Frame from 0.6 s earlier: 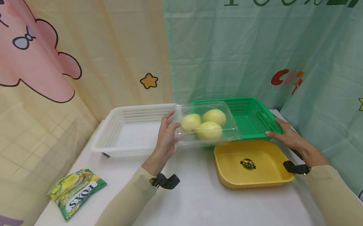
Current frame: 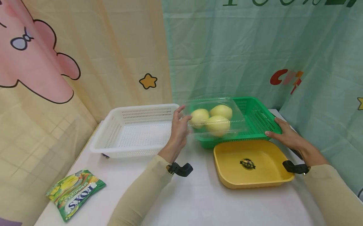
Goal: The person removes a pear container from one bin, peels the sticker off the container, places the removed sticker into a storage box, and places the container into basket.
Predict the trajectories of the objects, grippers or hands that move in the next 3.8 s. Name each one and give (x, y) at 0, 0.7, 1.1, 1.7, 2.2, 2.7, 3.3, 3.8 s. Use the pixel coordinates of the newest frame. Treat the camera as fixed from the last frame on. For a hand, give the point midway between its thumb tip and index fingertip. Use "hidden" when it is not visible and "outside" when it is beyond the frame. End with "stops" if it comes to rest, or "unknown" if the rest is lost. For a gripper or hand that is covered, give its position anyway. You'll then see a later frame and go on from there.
clear plastic container of three pears: (214, 118) (224, 115) (226, 119) (228, 120) (231, 121) stops
left hand: (187, 111) (202, 106) (207, 109) (210, 111) (212, 114) (214, 118) (214, 116) (214, 120)

